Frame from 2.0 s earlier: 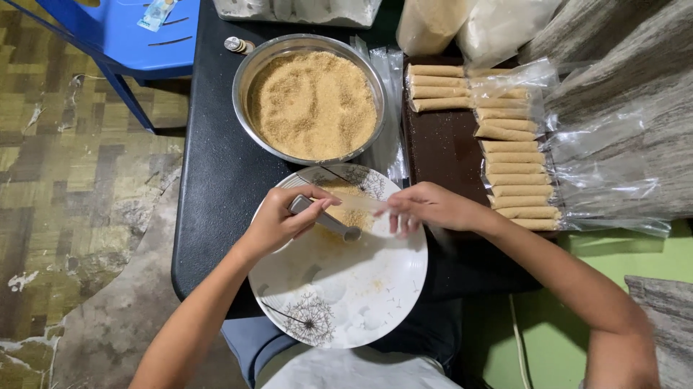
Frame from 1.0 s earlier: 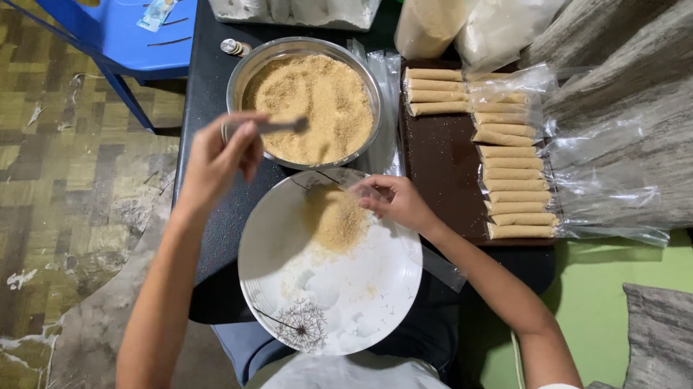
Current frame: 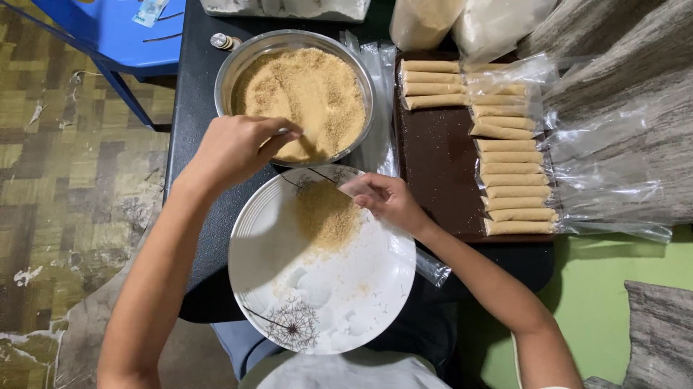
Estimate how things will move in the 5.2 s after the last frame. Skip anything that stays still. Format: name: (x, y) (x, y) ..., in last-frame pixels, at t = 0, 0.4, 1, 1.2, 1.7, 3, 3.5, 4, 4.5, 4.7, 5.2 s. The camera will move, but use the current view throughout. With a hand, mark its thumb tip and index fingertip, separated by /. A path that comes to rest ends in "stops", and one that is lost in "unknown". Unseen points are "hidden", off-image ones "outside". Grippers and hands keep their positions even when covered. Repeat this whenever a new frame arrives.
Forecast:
gray measuring spoon: (279, 133) (261, 117) (262, 133) (276, 147) (270, 138) (277, 169) (284, 180) (291, 190) (301, 201) (307, 207) (312, 213)
left hand: (289, 135)/(291, 133) (267, 119)/(272, 116) (242, 118)/(264, 124) (279, 147)/(287, 138) (255, 128)/(270, 131) (255, 153)/(274, 170) (269, 167)/(284, 184) (282, 189)/(291, 203) (298, 214)/(301, 221) (307, 236)/(299, 234) (316, 233)/(304, 245)
right hand: (352, 199)/(345, 189) (351, 206)/(346, 194) (352, 206)/(350, 194) (349, 205)/(346, 195) (349, 208)/(347, 196) (349, 199)/(345, 208) stops

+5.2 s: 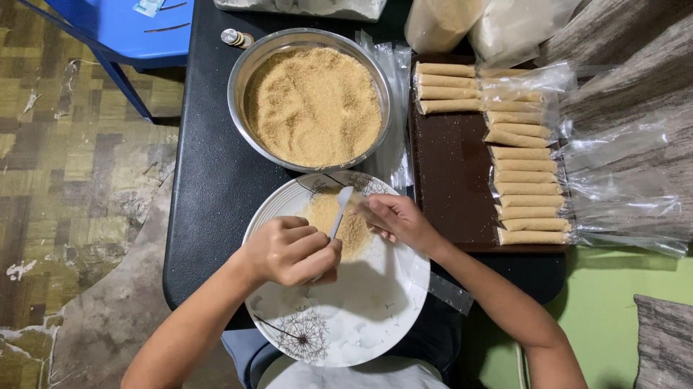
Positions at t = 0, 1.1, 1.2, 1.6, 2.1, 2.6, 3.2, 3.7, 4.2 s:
gray measuring spoon: (335, 227) (284, 150) (279, 148) (284, 165) (306, 192) (313, 203) (325, 215) (335, 224) (325, 212)
left hand: (339, 249)/(324, 260) (261, 138)/(281, 143) (254, 135)/(274, 141) (254, 149)/(272, 165) (288, 189)/(301, 203) (300, 206)/(310, 217) (321, 236)/(318, 242) (338, 256)/(330, 252) (319, 255)/(315, 250)

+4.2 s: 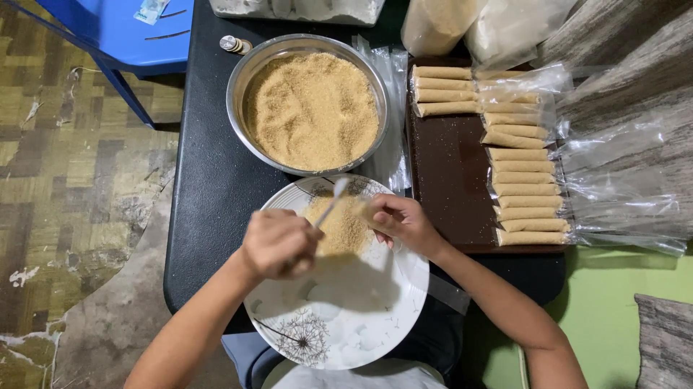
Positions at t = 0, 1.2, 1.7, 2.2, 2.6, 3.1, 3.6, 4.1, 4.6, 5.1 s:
gray measuring spoon: (323, 216) (204, 169) (192, 177) (259, 164) (287, 186) (295, 197) (299, 204) (299, 205) (306, 211) (312, 221)
narrow clear plastic bag: (403, 253) (363, 244) (357, 243) (394, 258) (405, 262) (403, 256) stops
left hand: (317, 259)/(313, 254) (184, 156)/(200, 168) (166, 168)/(184, 178) (235, 153)/(248, 160) (259, 176)/(271, 188) (269, 189)/(281, 205) (278, 201)/(290, 215) (275, 204)/(289, 216) (288, 218)/(299, 226) (301, 231)/(309, 238)
right hand: (376, 214)/(369, 220) (319, 207)/(307, 212) (316, 204)/(302, 219) (359, 207)/(351, 220) (367, 213)/(361, 227) (364, 218)/(356, 225) (349, 238)/(349, 232) (372, 210)/(354, 226) (368, 208)/(354, 222) (369, 206)/(365, 229)

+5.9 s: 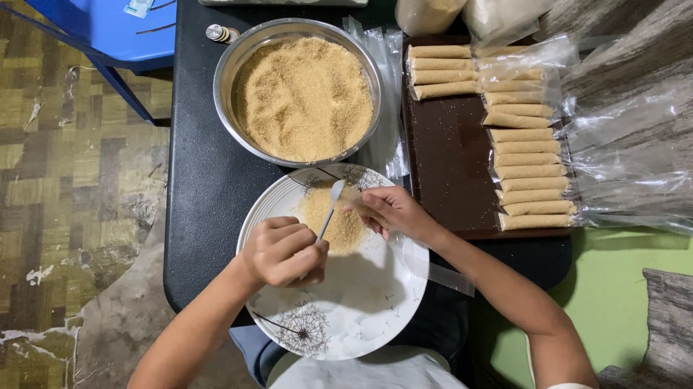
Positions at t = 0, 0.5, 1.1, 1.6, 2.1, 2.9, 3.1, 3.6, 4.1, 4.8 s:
gray measuring spoon: (326, 221) (329, 222) (271, 139) (277, 153) (263, 150) (293, 185) (294, 189) (297, 197) (300, 203) (310, 211)
left hand: (322, 258)/(318, 254) (329, 257)/(325, 253) (268, 146)/(276, 135) (261, 143)/(280, 144) (237, 139)/(256, 144) (264, 180)/(281, 192) (266, 186)/(283, 199) (276, 201)/(292, 210) (281, 211)/(296, 217) (298, 234)/(306, 237)
right hand: (364, 192)/(364, 221) (366, 191)/(362, 215) (372, 205)/(357, 219) (367, 205)/(350, 218) (363, 205)/(353, 221) (366, 194)/(353, 219) stops

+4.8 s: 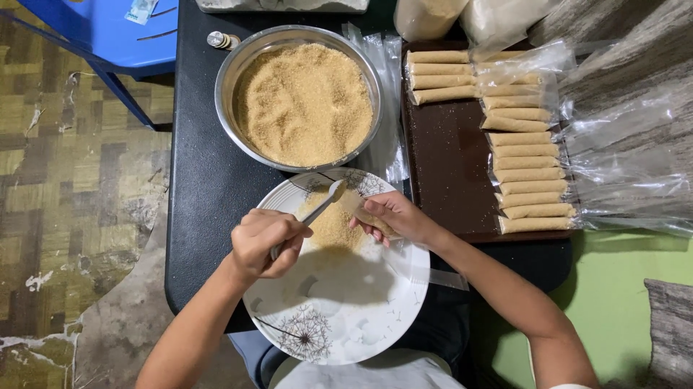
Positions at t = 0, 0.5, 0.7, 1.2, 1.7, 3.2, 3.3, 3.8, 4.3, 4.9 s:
gray measuring spoon: (311, 217) (319, 222) (326, 223) (328, 225) (259, 139) (273, 147) (271, 147) (266, 146) (265, 153) (274, 173)
left hand: (299, 240)/(307, 243) (311, 252)/(311, 254) (316, 262)/(318, 255) (318, 272)/(320, 258) (254, 149)/(260, 138) (266, 153)/(274, 139) (263, 150)/(275, 139) (256, 152)/(270, 149) (243, 145)/(260, 143) (241, 167)/(259, 177)
right hand: (367, 200)/(356, 224) (366, 202)/(356, 223) (366, 202)/(355, 225) (369, 205)/(357, 225) (386, 219)/(353, 218) (374, 219)/(345, 225) (373, 212)/(345, 225) (370, 213)/(349, 224) (367, 215)/(350, 221) (365, 208)/(347, 215)

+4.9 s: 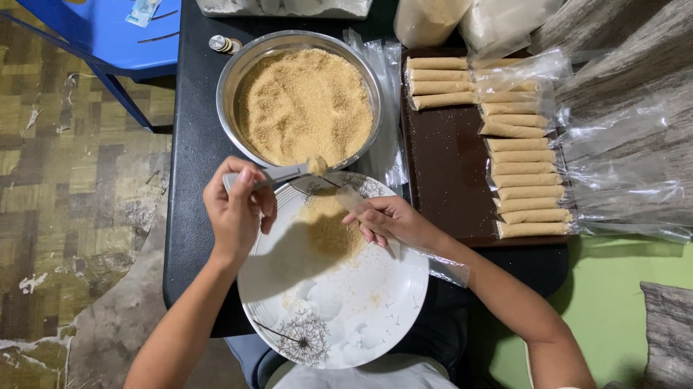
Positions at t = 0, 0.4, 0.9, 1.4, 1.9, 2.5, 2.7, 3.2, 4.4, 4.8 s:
gray measuring spoon: (276, 175) (284, 187) (291, 199) (298, 206) (305, 210) (313, 217) (318, 218) (324, 224) (278, 160) (275, 164)
left hand: (245, 168)/(261, 179) (253, 193)/(268, 198) (270, 211)/(284, 215) (283, 226)/(295, 224) (293, 235)/(300, 236) (304, 252)/(305, 250) (308, 251)/(308, 253) (318, 272)/(321, 261) (272, 161)/(285, 156) (256, 156)/(274, 154)
right hand: (366, 211)/(348, 218) (367, 209)/(348, 216) (366, 209)/(349, 215) (367, 208)/(351, 216) (366, 208)/(350, 217) (366, 209)/(350, 216) (366, 209)/(351, 216) (366, 212)/(351, 217) (372, 227)/(353, 228) (371, 231)/(355, 227)

